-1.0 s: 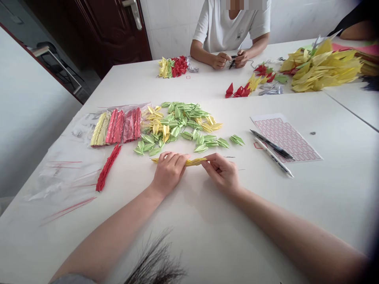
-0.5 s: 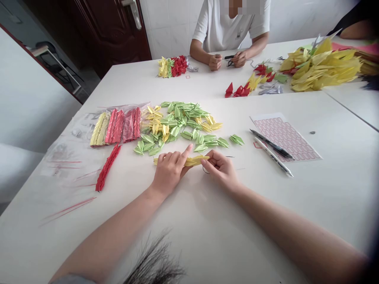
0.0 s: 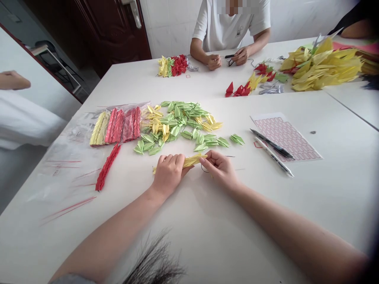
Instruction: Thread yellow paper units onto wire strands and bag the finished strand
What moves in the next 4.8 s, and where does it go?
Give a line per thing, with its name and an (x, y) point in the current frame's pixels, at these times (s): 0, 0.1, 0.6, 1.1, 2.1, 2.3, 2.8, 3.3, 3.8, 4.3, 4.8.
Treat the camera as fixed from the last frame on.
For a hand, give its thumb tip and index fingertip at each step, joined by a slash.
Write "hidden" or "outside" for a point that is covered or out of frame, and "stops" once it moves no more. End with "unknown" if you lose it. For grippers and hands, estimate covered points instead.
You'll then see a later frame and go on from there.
yellow paper strand on black cord: (184, 163) (184, 162) (183, 165) (176, 164) (174, 163) (176, 163) (174, 167) (173, 167) (173, 167) (173, 166) (178, 167)
left hand: (193, 164)/(183, 164) (192, 163)/(183, 163) (188, 164)/(182, 165) (191, 164)/(184, 157) (189, 163)/(184, 159) (189, 163)/(185, 159) (193, 167)/(189, 158) (193, 166)/(186, 162) (194, 168)/(187, 165) (193, 166)/(186, 163) (170, 163)/(174, 149)
right hand: (200, 157)/(203, 163) (201, 156)/(201, 156) (200, 157)/(200, 163) (198, 165)/(197, 157) (219, 153)/(214, 153) (209, 159)/(204, 155) (199, 163)/(199, 166) (199, 164)/(196, 165) (203, 161)/(200, 163) (201, 161)/(199, 163) (204, 161)/(196, 149)

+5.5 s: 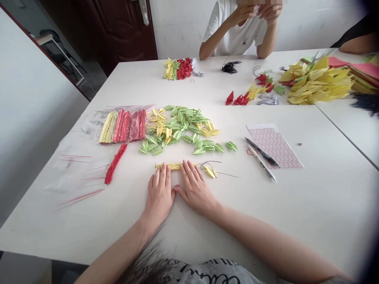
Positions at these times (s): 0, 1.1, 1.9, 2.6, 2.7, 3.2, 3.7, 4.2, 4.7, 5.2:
yellow paper strand on black cord: (175, 166) (177, 166) (178, 164) (178, 163) (178, 164) (180, 165) (177, 165) (176, 165) (174, 165) (162, 170)
left hand: (172, 183)/(169, 167) (172, 182)/(175, 168) (172, 183)/(174, 166) (171, 181)/(170, 165) (171, 180)/(171, 165) (177, 178)/(172, 165) (176, 179)/(175, 167) (178, 179)/(176, 167) (176, 177)/(173, 167) (176, 179)/(179, 166)
right hand: (175, 187)/(180, 165) (176, 184)/(177, 169) (174, 182)/(176, 166) (174, 180)/(174, 165) (174, 179)/(174, 165) (182, 177)/(181, 167) (182, 175)/(177, 168) (191, 170)/(191, 170) (194, 167)/(192, 166) (215, 167)/(212, 164)

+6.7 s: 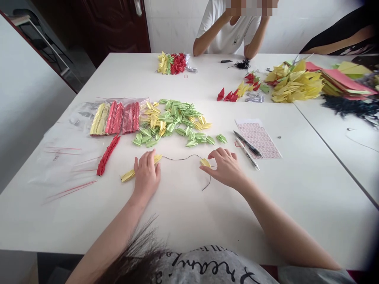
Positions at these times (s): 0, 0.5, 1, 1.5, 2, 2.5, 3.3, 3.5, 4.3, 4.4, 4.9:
yellow paper strand on black cord: (140, 168) (149, 162) stops
small folded yellow paper unit: (205, 163) (192, 164) (187, 163) (185, 163) (186, 163) (185, 167) (187, 163) stops
left hand: (158, 163)/(155, 150) (185, 166)/(185, 154) (187, 165)/(187, 166) (186, 165)/(187, 164) (185, 165)/(188, 165) (183, 166)/(189, 164) (186, 163)/(188, 163) (186, 163)/(188, 163) (186, 163)/(188, 163) (186, 163)/(188, 162) (181, 163)/(185, 157)
right hand: (201, 164)/(208, 160) (196, 163)/(195, 161) (194, 159)/(194, 163) (220, 145)/(216, 144) (194, 161)/(190, 161) (191, 167)/(189, 168) (194, 163)/(189, 164) (192, 163)/(188, 165) (192, 162)/(186, 161) stops

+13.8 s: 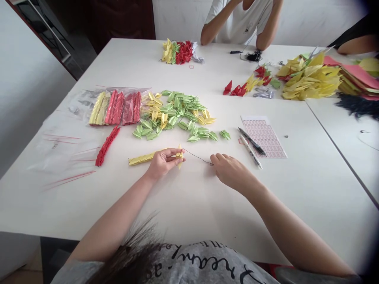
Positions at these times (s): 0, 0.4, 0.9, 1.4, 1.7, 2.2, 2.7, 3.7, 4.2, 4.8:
thin needle-like wire: (211, 164) (211, 166) (217, 164) (218, 162) (214, 146) (187, 149) (187, 147) stops
right hand: (224, 166)/(216, 168) (223, 166)/(214, 168) (220, 158)/(217, 161) (228, 155)/(222, 159) (221, 147)/(216, 147) (188, 148)/(189, 146) (191, 147)/(188, 147) (190, 146)/(188, 147) stops

